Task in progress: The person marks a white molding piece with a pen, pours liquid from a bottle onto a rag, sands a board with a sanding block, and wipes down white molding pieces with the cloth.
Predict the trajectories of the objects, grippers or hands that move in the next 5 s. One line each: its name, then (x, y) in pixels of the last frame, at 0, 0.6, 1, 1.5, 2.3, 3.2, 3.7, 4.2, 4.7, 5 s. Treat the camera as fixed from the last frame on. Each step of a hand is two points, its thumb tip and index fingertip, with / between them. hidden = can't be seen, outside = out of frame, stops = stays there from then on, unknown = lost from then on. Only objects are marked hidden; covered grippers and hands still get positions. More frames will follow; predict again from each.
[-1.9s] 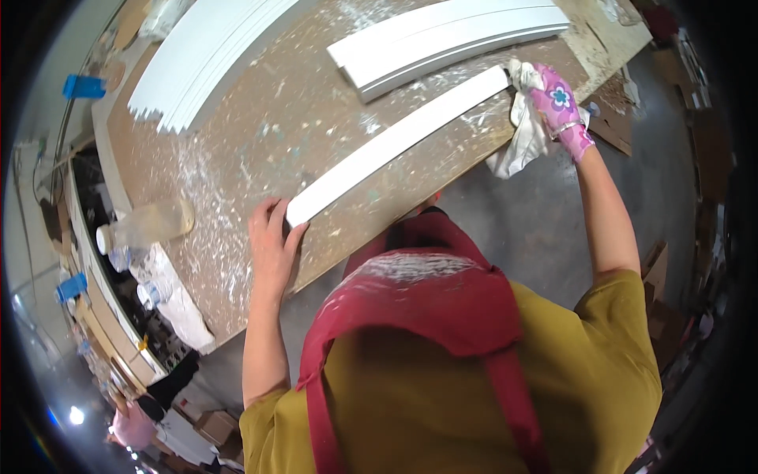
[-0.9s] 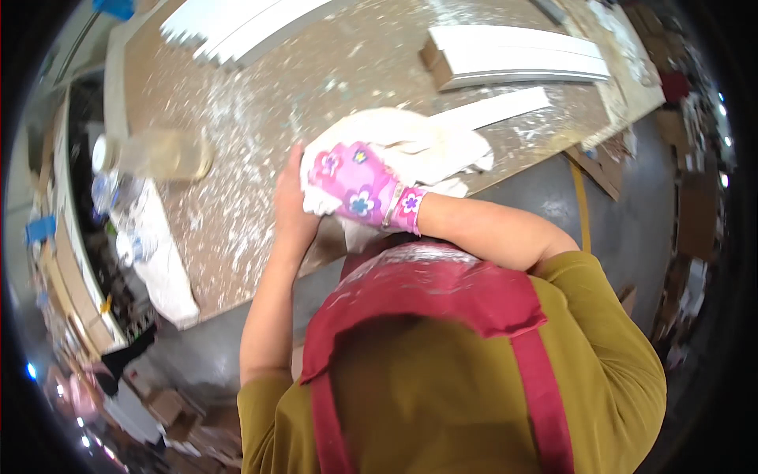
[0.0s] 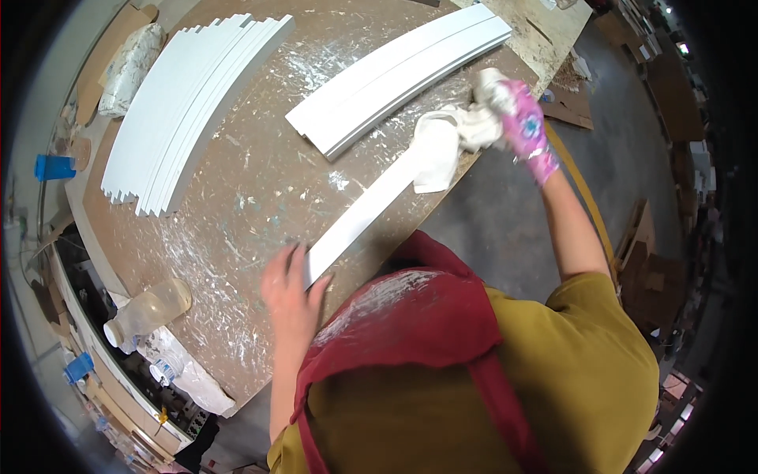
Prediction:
white cloth rag: (456, 130) (475, 124) (485, 116) (489, 106) (508, 106) (524, 128) (520, 102) (363, 212) (420, 178) (384, 208)
white molding piece: (381, 193) (364, 193) (349, 145) (227, 107) (213, 110) stops
white molding piece: hidden hidden hidden hidden (393, 67) (404, 164) (400, 167) (427, 148) (397, 176) (434, 144)
white molding piece: hidden hidden hidden hidden hidden hidden (414, 175) (424, 164) (389, 197) (397, 190)
left hand: (323, 279)/(302, 250) (342, 248)/(326, 218) (315, 258)/(297, 235) (212, 149)/(201, 146) (336, 137)/(327, 90) (341, 246)/(329, 214) (333, 258)/(308, 228) (333, 257)/(283, 225) (335, 256)/(278, 224) (334, 256)/(292, 224)
right hand: (483, 113)/(489, 88) (487, 133)/(481, 109) (486, 111)/(488, 90) (486, 117)/(487, 92) (507, 93)/(498, 76) (509, 141)/(511, 109) (521, 87)/(516, 70) (380, 218)/(363, 191) (422, 194)/(406, 167) (365, 251)/(344, 238)

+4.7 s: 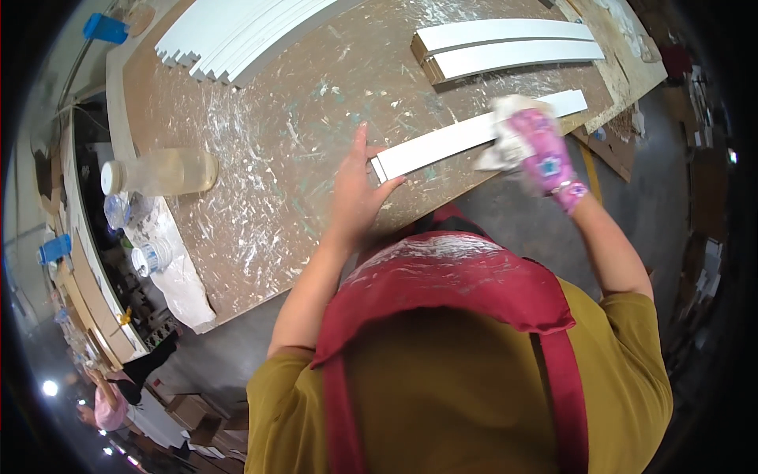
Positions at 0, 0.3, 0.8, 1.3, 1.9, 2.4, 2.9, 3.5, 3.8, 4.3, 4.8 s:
white cloth rag: (509, 134) (472, 146) (577, 152) (536, 138) (537, 146) (566, 116) (582, 160) (501, 120) (523, 113) (470, 127) (450, 143)
white molding piece: (474, 133) (514, 119) (481, 120) (476, 138) (467, 113) (456, 138) (391, 3) (314, 22) stops
white molding piece: (476, 140) (488, 135) (510, 126) (510, 126) (510, 126) (510, 126) (510, 126) (457, 138) (476, 128) (487, 122) (508, 118)
left hand: (401, 177)/(361, 122) (399, 178)/(371, 129) (400, 155)/(404, 155) (405, 178)/(421, 184) (415, 162)/(401, 124) (428, 167)/(428, 130) (348, 66)/(340, 49) (382, 164)/(376, 126) (387, 179)/(372, 135) (394, 174)/(364, 120) (377, 173)/(350, 129)
right hand: (506, 148)/(500, 120) (438, 180)/(423, 159) (588, 136)/(591, 121) (541, 114)/(538, 96) (540, 139)/(544, 120) (577, 108)/(580, 95) (603, 142)/(608, 130) (483, 149)/(479, 115) (506, 134)/(503, 110) (433, 164)/(415, 146) (395, 177)/(383, 159)

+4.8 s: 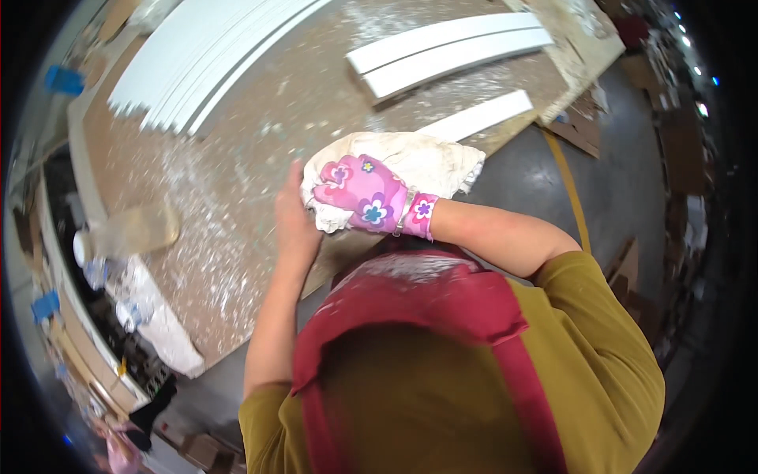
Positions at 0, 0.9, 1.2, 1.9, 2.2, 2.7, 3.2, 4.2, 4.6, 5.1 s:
white cloth rag: (397, 164) (390, 166) (425, 157) (454, 136) (463, 127) (482, 125) (530, 130) (551, 35) (548, 26) (500, 93)
white molding piece: (452, 128) (443, 123) (466, 115) (382, 161) (398, 147) (401, 145) (396, 64) (291, 37) stops
left hand: (329, 205)/(295, 166) (344, 220)/(335, 202) (334, 221)/(327, 207) (321, 222)/(292, 181) (306, 227)/(280, 190) (374, 175)/(360, 141) (326, 132)/(319, 86) (385, 105)/(362, 51) (379, 109)/(357, 54) (417, 126)/(399, 76)
right hand: (346, 207)/(332, 192) (404, 172)/(392, 141) (377, 205)/(358, 177) (400, 174)/(387, 148) (433, 121)/(423, 109) (466, 115)/(464, 93) (541, 109)/(539, 95) (524, 21)/(525, 18) (541, 18)/(522, 12) (514, 81)/(497, 59)

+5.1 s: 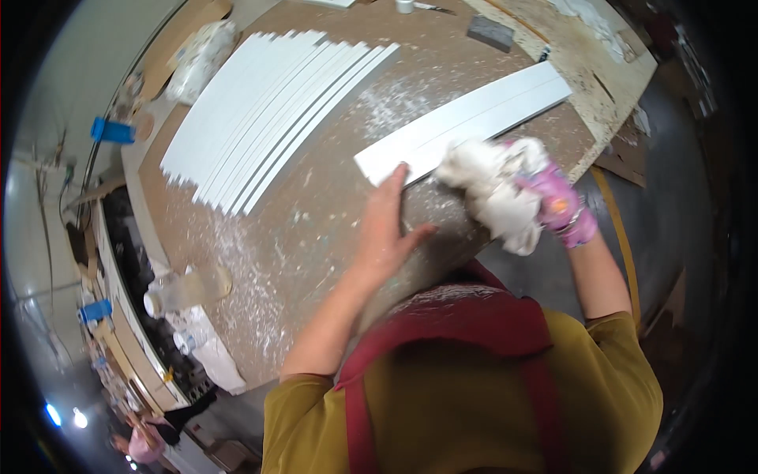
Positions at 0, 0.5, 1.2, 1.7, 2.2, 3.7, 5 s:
white cloth rag: (497, 187) (339, 251) (330, 269) (351, 260) (333, 281) (405, 146) (580, 103)
clear plastic bottle: (189, 290) (189, 290) (259, 285) (249, 286) (263, 292) (192, 296) (192, 296)
stack of white molding pieces: (464, 122) (464, 122) (464, 122) (464, 122) (464, 122) (488, 111) (454, 124)
left hand: (422, 221)/(402, 176) (231, 309)/(212, 304) (281, 283)/(265, 254) (256, 284)/(259, 256) (272, 298)/(252, 268) (402, 187)/(354, 144) (454, 145)/(460, 124)
right hand: (511, 174)/(497, 147) (356, 234)/(330, 235) (347, 255)/(322, 247) (370, 240)/(350, 238) (338, 253)/(316, 258) (411, 171)/(391, 144) (571, 105)/(577, 96)

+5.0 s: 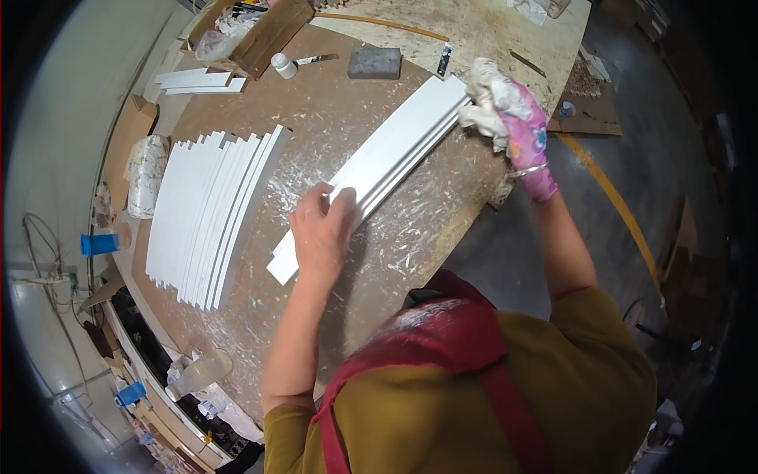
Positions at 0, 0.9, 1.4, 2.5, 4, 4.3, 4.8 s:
white cloth rag: (489, 104) (537, 153) (484, 137) (385, 246) (491, 207) (474, 238) (457, 239)
white molding piece: (370, 166) (391, 229) (389, 244) (369, 265) (368, 252) (310, 212) (249, 230)
white molding piece: (378, 173) (402, 234) (398, 248) (378, 268) (384, 257) stops
left hand: (351, 214)/(348, 194) (363, 283)/(345, 259) (376, 287)/(352, 258) (338, 331)/(293, 313) (312, 329)/(323, 316) (256, 317)/(266, 307) (228, 319)/(240, 304)
right hand: (478, 112)/(484, 96) (561, 140)/(554, 126) (497, 126)/(496, 113) (384, 259)/(377, 235) (499, 184)/(496, 164) (480, 215)/(478, 195) (460, 219)/(456, 201)

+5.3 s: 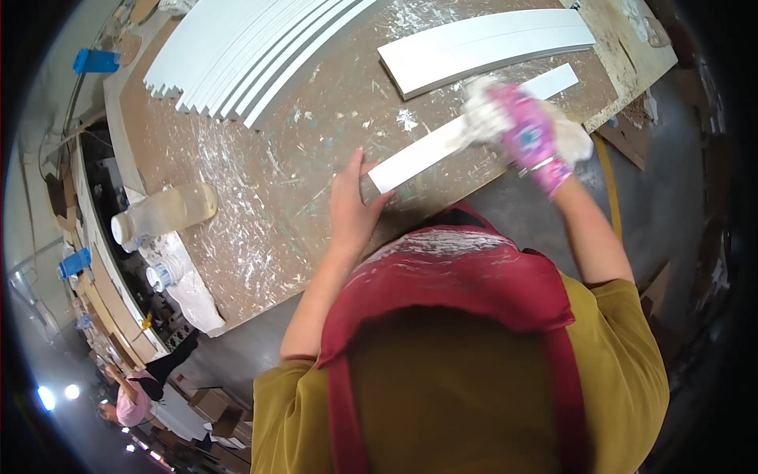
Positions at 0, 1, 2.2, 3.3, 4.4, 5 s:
white cloth rag: (503, 118) (443, 170) (471, 136) (440, 171) (496, 170) (418, 190)
clear plastic bottle: (166, 213) (166, 213) (166, 213) (166, 213) (166, 213) (321, 189)
white molding piece: (456, 136) (484, 115) (406, 179) (452, 134) (430, 145) (430, 145)
left hand: (387, 194)/(357, 149) (388, 197)/(387, 178) (361, 209)/(365, 199) (348, 209)/(334, 184) (183, 229)/(156, 229) (313, 189)/(315, 149)
right hand: (458, 133)/(445, 117) (426, 196)/(421, 159) (445, 148)/(433, 107) (387, 192)/(379, 170) (516, 138)/(493, 121) (424, 185)/(403, 165)

